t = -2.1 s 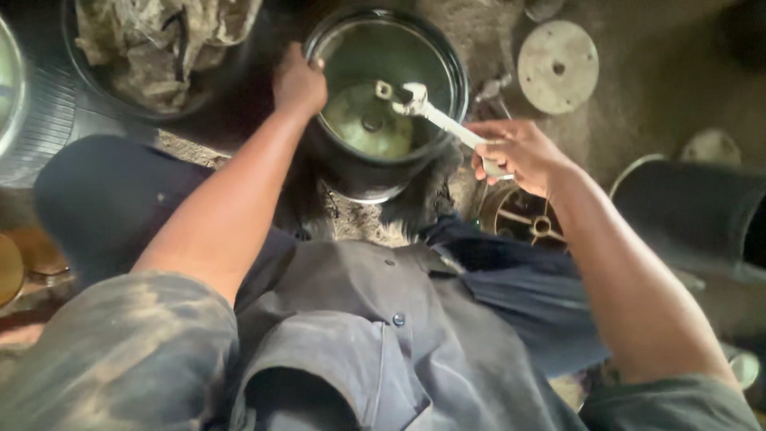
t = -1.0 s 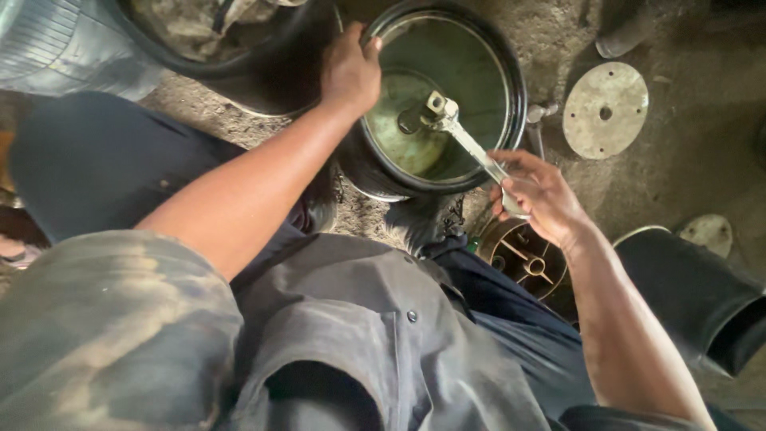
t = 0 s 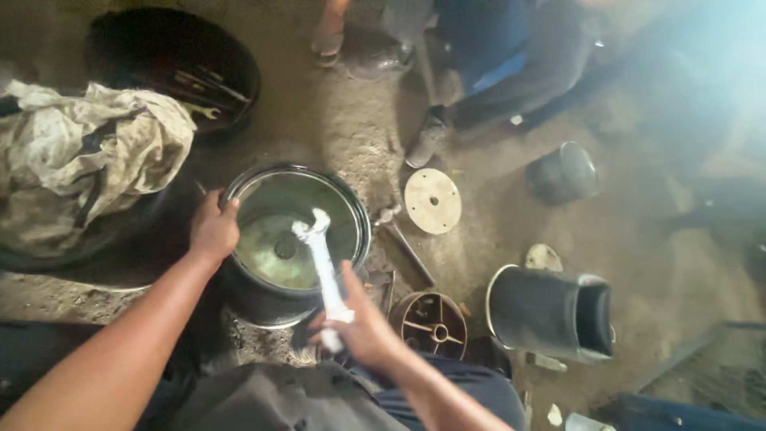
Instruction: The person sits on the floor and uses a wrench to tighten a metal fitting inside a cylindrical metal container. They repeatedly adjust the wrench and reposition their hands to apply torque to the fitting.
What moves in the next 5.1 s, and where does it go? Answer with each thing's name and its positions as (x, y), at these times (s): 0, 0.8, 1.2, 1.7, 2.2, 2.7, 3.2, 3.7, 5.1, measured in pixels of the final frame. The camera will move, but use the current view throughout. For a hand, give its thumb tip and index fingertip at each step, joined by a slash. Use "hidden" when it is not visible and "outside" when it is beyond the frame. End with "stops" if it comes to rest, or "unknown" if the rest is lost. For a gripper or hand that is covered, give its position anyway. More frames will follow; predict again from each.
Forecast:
silver open-ended wrench: (324, 275) (351, 246) (345, 248) (271, 257) (358, 260) (346, 261) (300, 274) (280, 267) (329, 264)
black cylindrical metal container with green interior: (296, 239) (301, 224) (300, 219) (305, 211) (300, 223) (298, 236) (283, 221) (290, 215) (299, 219)
square-headed metal fitting: (299, 227) (305, 222) (305, 220) (306, 210) (303, 218) (298, 232) (297, 221) (286, 212) (298, 221)
left hand: (239, 196)/(231, 188) (238, 191)/(223, 180) (238, 189)/(228, 180) (239, 180)/(233, 168) (239, 193)/(225, 183) (240, 203)/(226, 190) (230, 191)/(225, 183) (224, 185)/(216, 175) (238, 193)/(226, 178)
right hand: (325, 315)/(337, 261) (372, 264)/(368, 264) (362, 271)/(368, 283) (245, 253)/(224, 271) (378, 276)/(368, 272) (365, 286)/(357, 282) (276, 292)/(268, 299) (253, 303)/(245, 310) (335, 291)/(339, 307)

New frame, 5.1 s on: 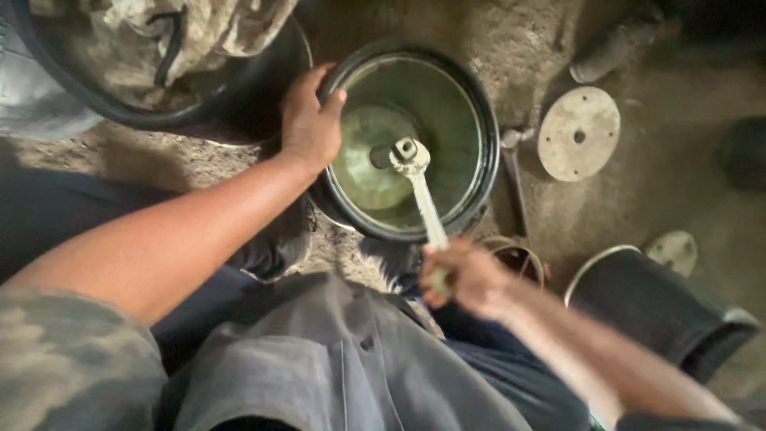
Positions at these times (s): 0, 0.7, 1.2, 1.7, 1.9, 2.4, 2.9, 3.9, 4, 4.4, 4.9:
silver open-ended wrench: (427, 212) (419, 225) (458, 202) (458, 192) (461, 197) (460, 197) (448, 202) (377, 222) (407, 230) (467, 211) (468, 211)
right hand: (425, 245)/(424, 264) (416, 274)/(418, 251) (472, 230)/(472, 227) (478, 233)/(483, 233) (476, 232)/(478, 228) (475, 233)/(477, 233) (460, 232)/(467, 253) (351, 259)/(339, 249) (402, 282)/(403, 259) (478, 243)/(473, 235) (485, 245)/(480, 240)

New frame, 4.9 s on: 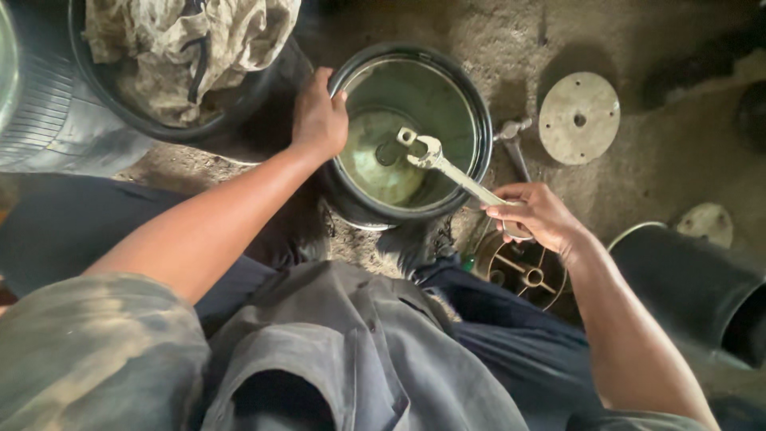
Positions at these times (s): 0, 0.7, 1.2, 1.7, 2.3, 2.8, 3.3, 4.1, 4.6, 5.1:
silver open-ended wrench: (468, 184) (455, 184) (410, 197) (382, 202) (463, 186) (454, 183) (457, 184) (362, 184) (465, 206) (465, 186)
right hand: (487, 212)/(483, 210) (473, 213)/(473, 227) (393, 211)/(396, 233) (354, 226)/(340, 225) (482, 210)/(475, 208) (473, 211)/(471, 216) (471, 212)/(475, 226) (337, 180)/(316, 189) (477, 234)/(472, 225) (483, 210)/(479, 210)

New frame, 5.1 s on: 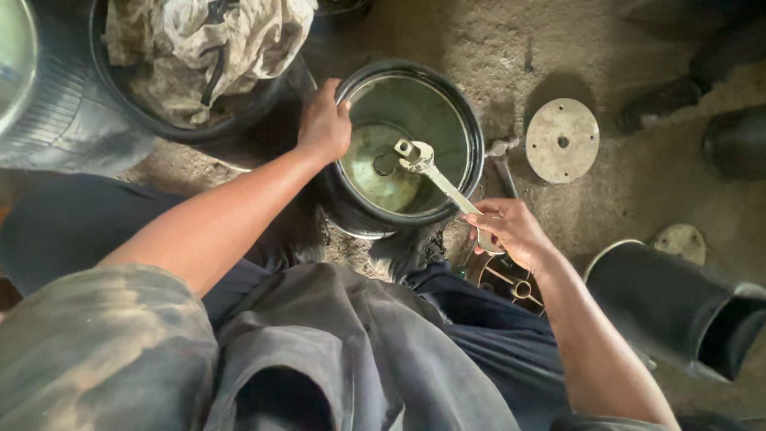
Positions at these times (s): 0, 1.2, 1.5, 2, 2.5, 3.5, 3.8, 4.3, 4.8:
silver open-ended wrench: (451, 193) (445, 184) (401, 197) (361, 199) (438, 198) (442, 194) (443, 194) (358, 185) (402, 207)
black cylindrical metal container with green interior: (402, 147) (406, 134) (406, 138) (399, 147) (397, 150) (403, 147) (403, 141) (400, 139) (386, 141)
left hand: (345, 102)/(338, 81) (350, 94)/(341, 74) (347, 97)/(339, 77) (340, 98)/(336, 82) (342, 101)/(335, 85) (344, 101)/(338, 82) (348, 99)/(341, 84) (340, 98)/(333, 87) (349, 122)/(352, 109)
right hand: (467, 216)/(463, 216) (457, 205)/(467, 223) (383, 214)/(387, 234) (334, 213)/(319, 223) (453, 227)/(446, 223) (455, 219)/(453, 228) (448, 217)/(456, 235) (332, 185)/(321, 201) (366, 215)/(344, 224)

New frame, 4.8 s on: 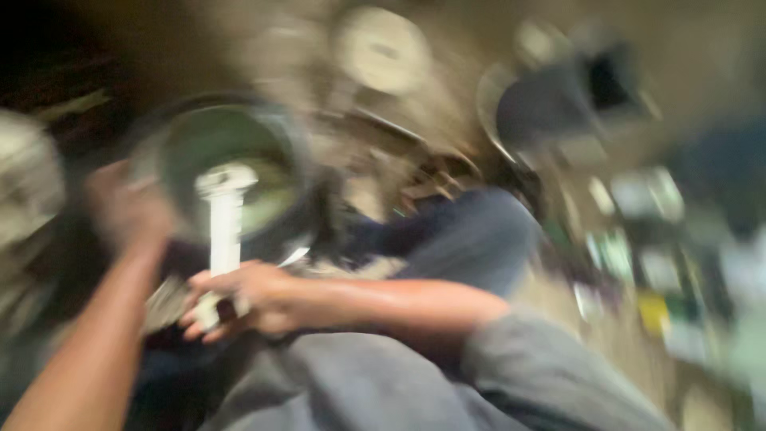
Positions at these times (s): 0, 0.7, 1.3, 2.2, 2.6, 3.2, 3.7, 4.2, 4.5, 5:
silver open-ended wrench: (224, 242) (355, 179) (440, 147) (399, 205) (450, 164) (269, 145) (238, 198) (228, 174) stops
black cylindrical metal container with green interior: (221, 182) (267, 152) (265, 157) (262, 165) (238, 183) (220, 194) (231, 219) (223, 201) (225, 208) (224, 209)
square-headed metal fitting: (213, 182) hidden hidden (244, 175) (244, 175) (244, 175) (253, 205) (247, 187) stops
left hand: (172, 198)/(165, 185) (284, 239)/(278, 236) (388, 225)/(377, 218) (290, 211)/(272, 207) (276, 223)/(263, 213) (267, 228)/(254, 212) (233, 226)/(214, 198) (248, 236)/(229, 186) (247, 237)/(240, 192) (244, 231)/(230, 193)
right hand: (193, 276)/(184, 298) (320, 217)/(307, 230) (407, 220)/(394, 227) (360, 242)/(352, 246) (408, 197)/(403, 204) (260, 171)/(269, 180) (246, 203)/(262, 204) (243, 196)/(255, 199) stops

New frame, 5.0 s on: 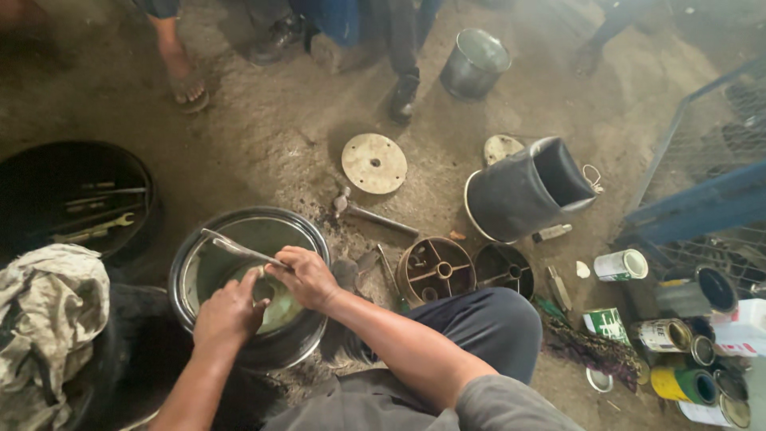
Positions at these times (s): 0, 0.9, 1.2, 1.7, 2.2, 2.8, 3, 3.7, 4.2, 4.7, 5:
silver open-ended wrench: (256, 255) (268, 241) (276, 239) (282, 228) (281, 234) (295, 217) (300, 214) (301, 210) (296, 214) (283, 220) (279, 227)
black cylindrical metal container with green interior: (250, 285) (245, 280) (251, 277) (251, 286) (249, 286) (248, 280) (240, 277) (258, 274) (256, 272) (278, 269) (276, 278)
left hand: (267, 303)/(254, 271) (266, 295)/(258, 270) (270, 286)/(263, 275) (267, 293)/(258, 273) (260, 290)/(252, 279) (258, 289)/(243, 266) (257, 290)/(238, 267) (259, 287)/(248, 285) (268, 287)/(261, 261) (283, 282)/(266, 270) (284, 289)/(273, 270)
right hand: (267, 269)/(276, 273) (276, 263)/(280, 267) (287, 258)/(286, 262) (286, 262)/(282, 259) (277, 253)/(283, 265) (288, 246)/(288, 254) (290, 241)/(290, 255) (293, 243)/(292, 251) (297, 239)/(295, 248) (297, 254)/(294, 254) (295, 260)/(292, 257)

